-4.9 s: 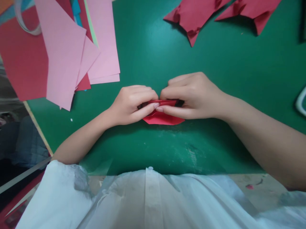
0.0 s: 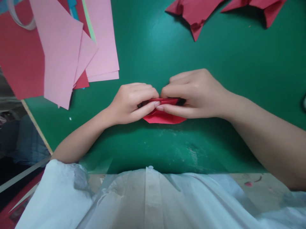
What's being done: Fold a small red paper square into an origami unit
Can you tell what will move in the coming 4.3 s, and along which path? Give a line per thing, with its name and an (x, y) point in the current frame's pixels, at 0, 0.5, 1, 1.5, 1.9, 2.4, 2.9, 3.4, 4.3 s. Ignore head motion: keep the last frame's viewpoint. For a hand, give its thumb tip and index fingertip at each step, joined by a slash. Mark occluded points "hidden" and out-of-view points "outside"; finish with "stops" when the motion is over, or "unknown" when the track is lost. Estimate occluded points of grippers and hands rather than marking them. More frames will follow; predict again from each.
left hand: (159, 102)/(153, 105) (159, 102)/(153, 105) (159, 102)/(153, 105) (159, 102)/(154, 105) (159, 103)/(155, 105) (159, 102)/(154, 105) (159, 103)/(155, 105) (159, 101)/(152, 105) (160, 101)/(143, 108)
right hand: (156, 106)/(171, 105) (156, 105)/(170, 105) (156, 105)/(170, 105) (156, 105)/(171, 105) (156, 105)/(172, 104) (156, 105)/(171, 105) (156, 104)/(171, 105) (158, 102)/(166, 103) (164, 99)/(177, 106)

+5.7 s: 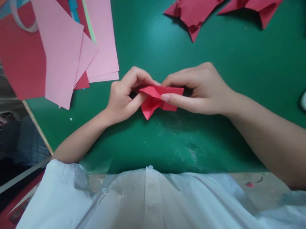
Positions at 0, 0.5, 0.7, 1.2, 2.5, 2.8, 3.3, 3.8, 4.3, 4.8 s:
partly folded red origami paper: (157, 100) (155, 100) (157, 102) (154, 103) (156, 106) (153, 116) (154, 108) (152, 109) (148, 118) (151, 117)
left hand: (153, 88)/(152, 84) (151, 91)/(156, 89) (150, 94)/(156, 92) (148, 92)/(152, 90) (158, 94)/(145, 101) (153, 102)/(146, 108) (153, 96)/(146, 106) (148, 96)/(155, 102) (148, 101)/(155, 109) (163, 110)/(163, 109)
right hand: (157, 99)/(159, 98) (156, 91)/(154, 94) (158, 91)/(154, 97) (155, 92)/(156, 100) (158, 100)/(156, 96) (153, 111)/(154, 105) (158, 90)/(154, 90) (158, 93)/(149, 96) (154, 107)/(147, 102) (157, 102)/(152, 98)

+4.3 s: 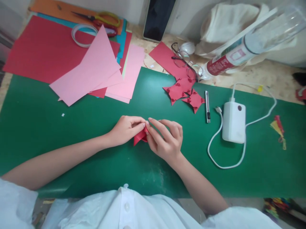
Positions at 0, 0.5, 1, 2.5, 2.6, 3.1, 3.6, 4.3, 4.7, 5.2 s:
left hand: (146, 124)/(146, 131) (155, 132)/(152, 132) (144, 127)/(145, 129) (147, 129)/(145, 133) (147, 132)/(145, 133) (145, 131)/(143, 134) (142, 125)/(143, 127) (144, 125)/(144, 126) (143, 125)/(143, 128) (143, 126)/(145, 125)
right hand: (148, 129)/(146, 124) (150, 127)/(148, 123) (148, 126)/(150, 127) (151, 126)/(153, 136) (151, 126)/(153, 137) (150, 126)/(153, 137) (150, 126)/(155, 136) (150, 127)/(155, 137) (150, 128)/(154, 137) (151, 127)/(157, 138)

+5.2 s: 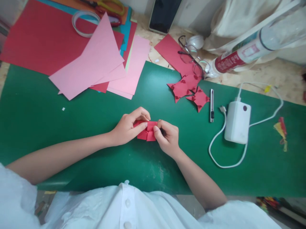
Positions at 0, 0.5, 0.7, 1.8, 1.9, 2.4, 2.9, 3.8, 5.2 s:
partly folded red origami paper: (148, 131) (148, 137) (148, 137) (146, 141) (146, 141) (148, 135) (150, 133) (148, 136) (147, 132)
left hand: (146, 123)/(147, 123) (149, 126)/(149, 130) (150, 128)/(147, 128) (152, 135)/(140, 140) (151, 135)/(139, 140) (153, 129)/(145, 134) (150, 130)/(142, 134) (149, 133)/(143, 138) (145, 125)/(151, 126)
right hand: (153, 125)/(159, 135) (152, 128)/(159, 137) (152, 128)/(159, 138) (148, 132)/(156, 140) (148, 132)/(155, 139) (152, 126)/(155, 136) (154, 124)/(156, 134) (149, 128)/(152, 136) (149, 125)/(153, 129)

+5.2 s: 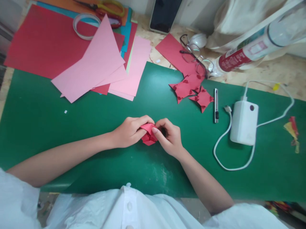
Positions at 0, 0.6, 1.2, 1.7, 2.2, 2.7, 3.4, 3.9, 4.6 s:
left hand: (147, 126)/(153, 128) (144, 127)/(151, 129) (143, 127)/(149, 130) (143, 127)/(149, 131) (146, 126)/(148, 131) stops

